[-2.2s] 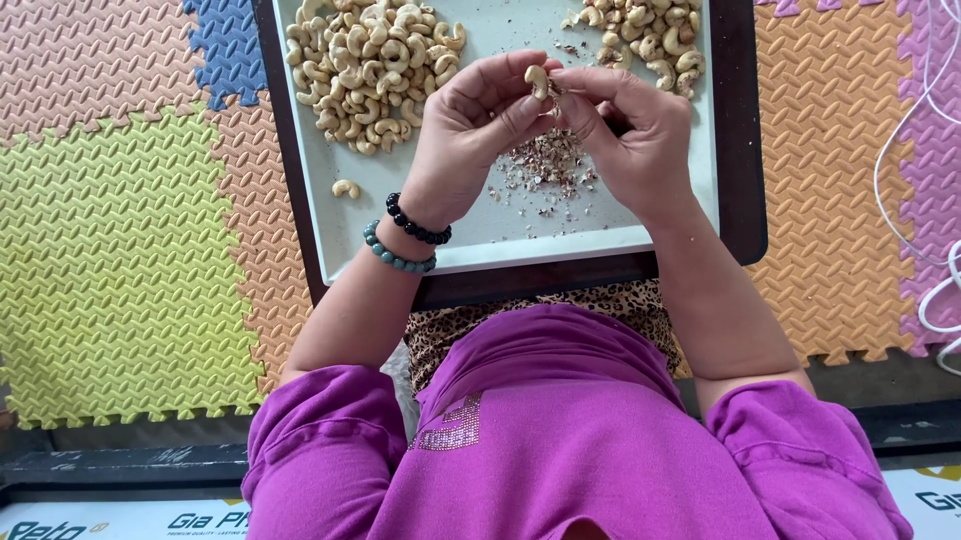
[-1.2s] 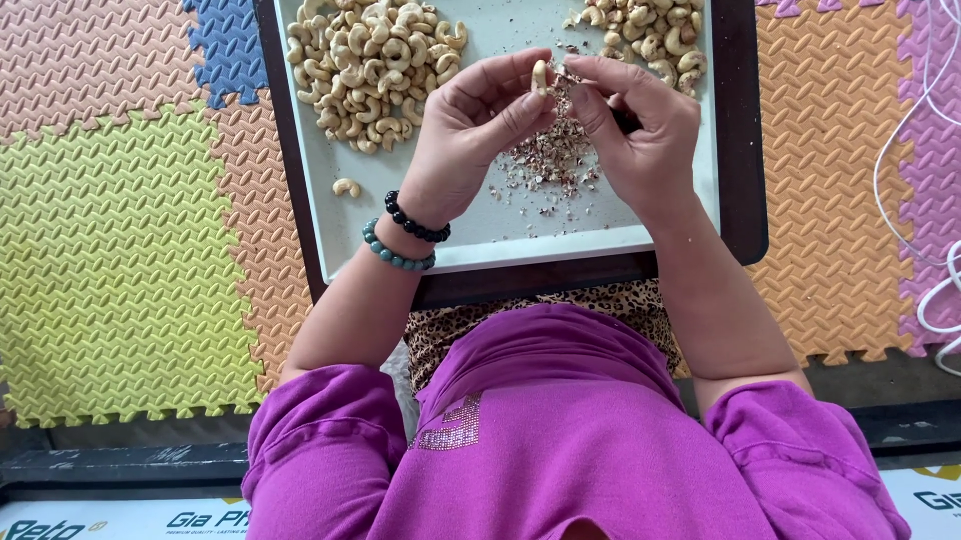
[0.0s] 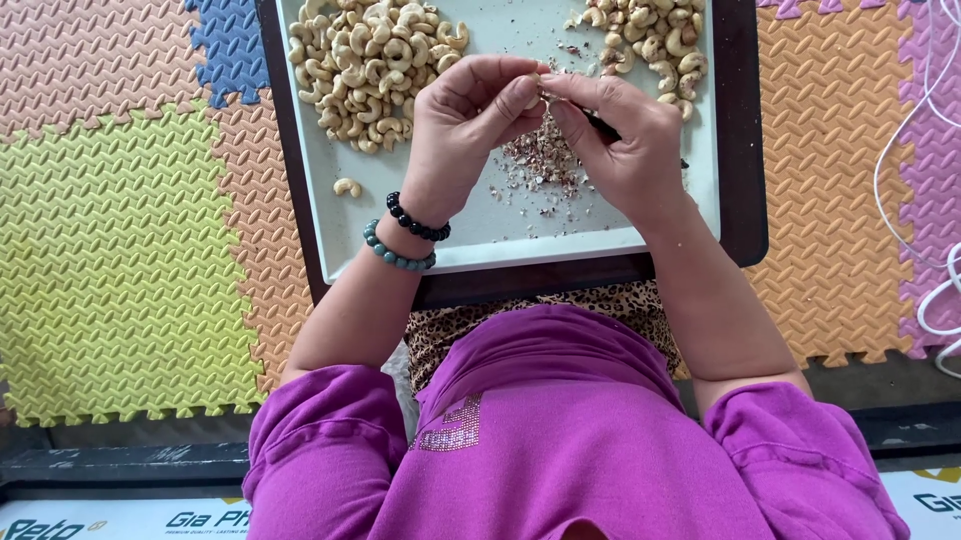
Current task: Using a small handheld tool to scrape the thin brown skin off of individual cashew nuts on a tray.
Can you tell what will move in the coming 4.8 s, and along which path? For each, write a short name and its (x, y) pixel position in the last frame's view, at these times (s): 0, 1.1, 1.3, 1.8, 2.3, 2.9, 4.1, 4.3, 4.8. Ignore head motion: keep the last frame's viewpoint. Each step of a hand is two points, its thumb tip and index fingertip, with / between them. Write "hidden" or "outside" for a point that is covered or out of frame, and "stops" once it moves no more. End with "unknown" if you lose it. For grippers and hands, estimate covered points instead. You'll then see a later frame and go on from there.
small black-handled knife: (604, 127) (623, 123) (613, 115) (605, 121) stops
left hand: (524, 91)/(532, 68) (535, 115)/(539, 77) (535, 112)/(542, 67) (542, 120)/(536, 66) (542, 119)/(536, 64) (538, 116)/(543, 72) (532, 109)/(533, 64) (531, 110)/(535, 68) (527, 104)/(534, 61)
right hand: (550, 112)/(547, 82) (556, 93)/(552, 77) (567, 86)/(563, 59) (555, 106)/(559, 77) (554, 109)/(559, 72) (562, 90)/(558, 74) (556, 107)/(557, 82) stops

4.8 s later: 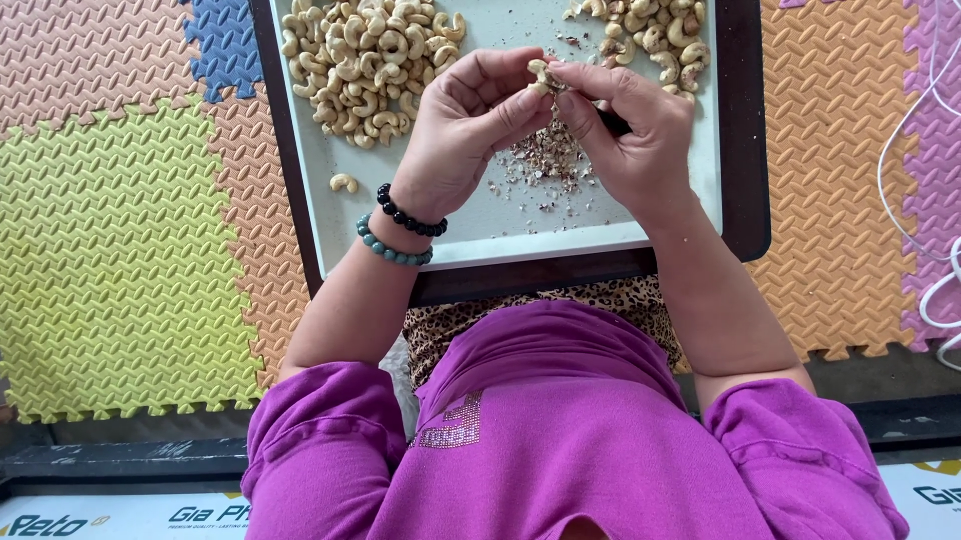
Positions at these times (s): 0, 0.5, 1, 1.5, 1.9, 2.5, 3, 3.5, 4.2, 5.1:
small black-handled knife: (610, 118) (613, 116) (614, 117) (620, 110) (665, 90) (686, 89) (626, 78) (608, 115) stops
cashew nut: hidden hidden hidden hidden hidden (611, 93) (563, 81) (547, 62) stops
left hand: (527, 99)/(534, 56) (534, 109)/(541, 62) (535, 110)/(542, 64) (525, 103)/(541, 65) (507, 80)/(518, 47) (478, 54)/(479, 43) (553, 110)/(553, 82) (528, 91)/(533, 73) stops
right hand: (554, 102)/(556, 71) (563, 97)/(561, 71) (560, 97)/(562, 77) (564, 90)/(565, 70) (617, 55)/(623, 28) (626, 67)/outside (568, 92)/outside (560, 97)/(564, 57) (563, 94)/(564, 61) (567, 84)/(561, 61)

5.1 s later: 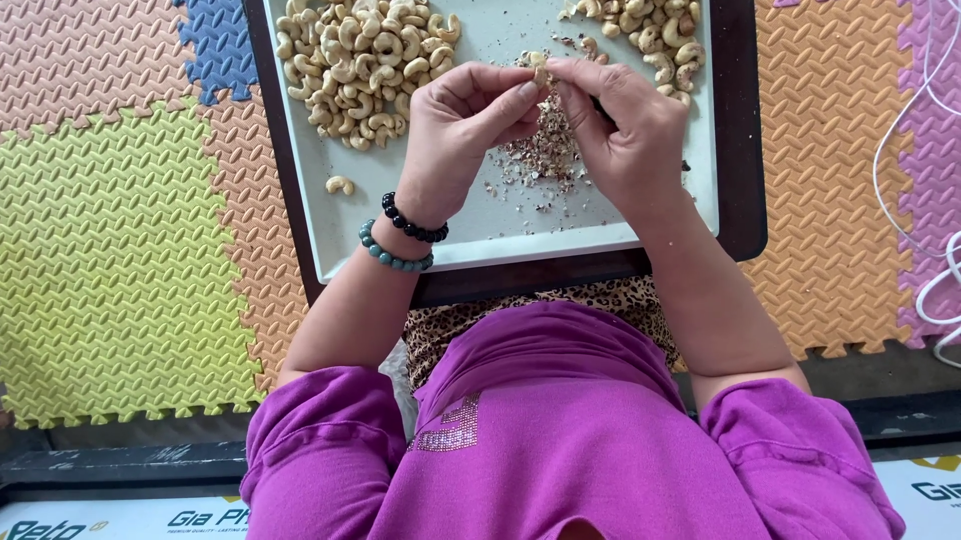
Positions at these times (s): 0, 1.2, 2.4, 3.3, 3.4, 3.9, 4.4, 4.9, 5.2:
cashew nut: (539, 69) (533, 66) (531, 66) (551, 89) (551, 89) (545, 67) (532, 70) (537, 77) (530, 67)
left hand: (522, 96)/(528, 78) (533, 100)/(527, 87) (531, 94)/(522, 87) (542, 118)/(537, 112) (541, 121)/(538, 113) (526, 94)/(531, 69) (521, 88)/(520, 59) (522, 92)/(528, 60) (518, 82)/(528, 45)
right hand: (561, 85)/(554, 62) (551, 97)/(548, 65) (554, 95)/(552, 62) (561, 83)/(559, 61) (572, 84)/(568, 46) (562, 95)/(565, 70) (552, 117)/(541, 84) (546, 109)/(550, 68) (554, 101)/(556, 64)

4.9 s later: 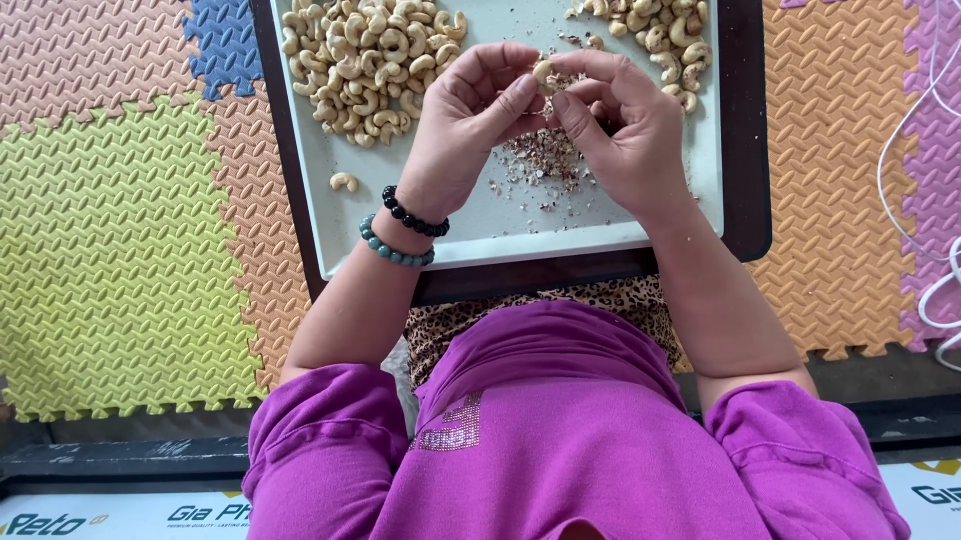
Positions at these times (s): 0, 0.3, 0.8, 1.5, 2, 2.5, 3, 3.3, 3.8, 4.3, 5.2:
small black-handled knife: (607, 123) (610, 118) (619, 117) (613, 121) (613, 121) (618, 119) (614, 117) (623, 117) (621, 119) (620, 120) (673, 88)
left hand: (528, 89)/(535, 57) (524, 79)/(534, 42) (544, 108)/(541, 42) (547, 107)/(552, 55) (541, 102)/(545, 50) (540, 107)/(548, 63) (525, 85)/(551, 68) (536, 94)/(554, 83) (536, 91)/(554, 83) (525, 79)/(548, 94) (411, 29)/(411, 1)
right hand: (552, 107)/(557, 65) (560, 99)/(562, 62) (567, 96)/(564, 62) (554, 107)/(560, 69) (562, 105)/(563, 71) (562, 96)/(561, 72) (570, 92)/(566, 59) (562, 87)/(559, 63) (563, 87)/(559, 64) (560, 87)/(550, 63) (621, 62)/outside

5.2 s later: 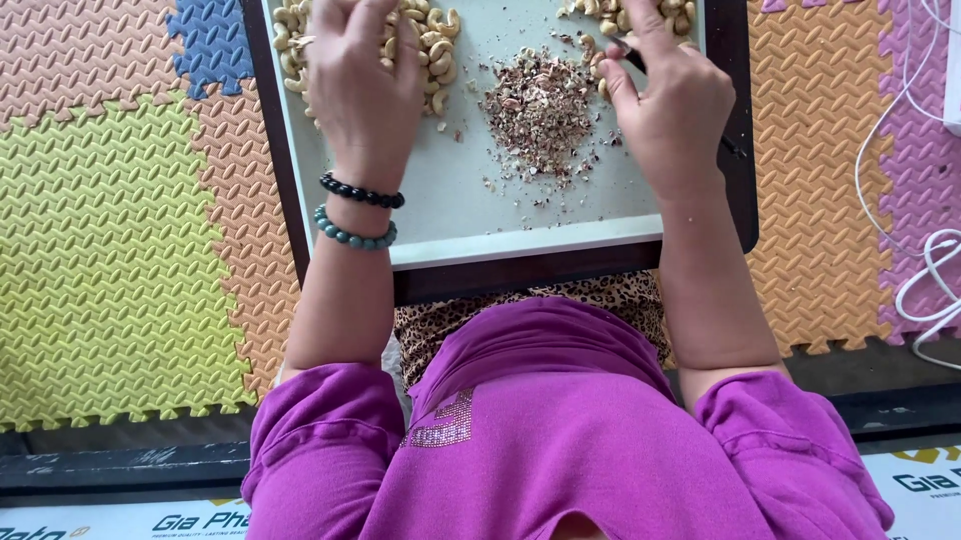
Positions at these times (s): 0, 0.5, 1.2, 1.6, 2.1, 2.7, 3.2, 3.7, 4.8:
small black-handled knife: (661, 83) (642, 91) (595, 91) (596, 90) (630, 72) (630, 78) (627, 81) (652, 75) (636, 73)
cashew nut: hidden (594, 60) (543, 87) (542, 91) (546, 80) (553, 88) (551, 83) (526, 80) hidden
left hand: (400, 25)/outside (525, 99)/(531, 74) (537, 101)/(534, 98) (537, 110)/(534, 102) (531, 91)/(538, 62) (552, 122)/(543, 68) (533, 98)/(545, 84) (506, 88)/(513, 87) (525, 81)/(531, 42)
right hand: (609, 57)/outside (600, 69)/outside (543, 95)/(575, 6) (547, 107)/(567, 9) (558, 93)/outside (553, 87)/outside (558, 85)/outside (583, 57)/outside (561, 75)/outside

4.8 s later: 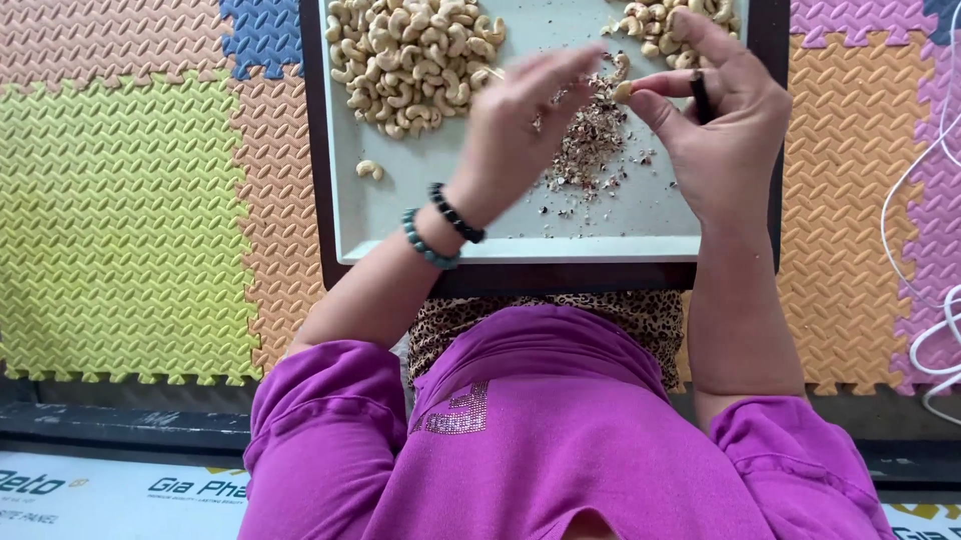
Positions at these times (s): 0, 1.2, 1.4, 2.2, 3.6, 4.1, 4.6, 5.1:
small black-handled knife: (701, 96) (665, 132) (664, 138) (664, 127) (662, 134) (657, 130) (667, 132) (679, 127)
cashew nut: (622, 91) (609, 96) (611, 98) (603, 84) (599, 89) (597, 94) (605, 87) (601, 87)
left hand: (587, 91)/(601, 54) (595, 114)/(608, 72) (595, 112)/(608, 77) (588, 95)/(604, 53) (598, 117)/(602, 63) (595, 119)/(603, 71) (597, 111)/(611, 66) (600, 116)/(609, 63)
right hand: (625, 89)/(685, 11) (616, 120)/(630, 78) (614, 127)/(627, 86) (622, 102)/(624, 69) (609, 116)/(620, 75) (608, 112)/(615, 89) (614, 113)/(626, 78) (629, 106)/(636, 68)

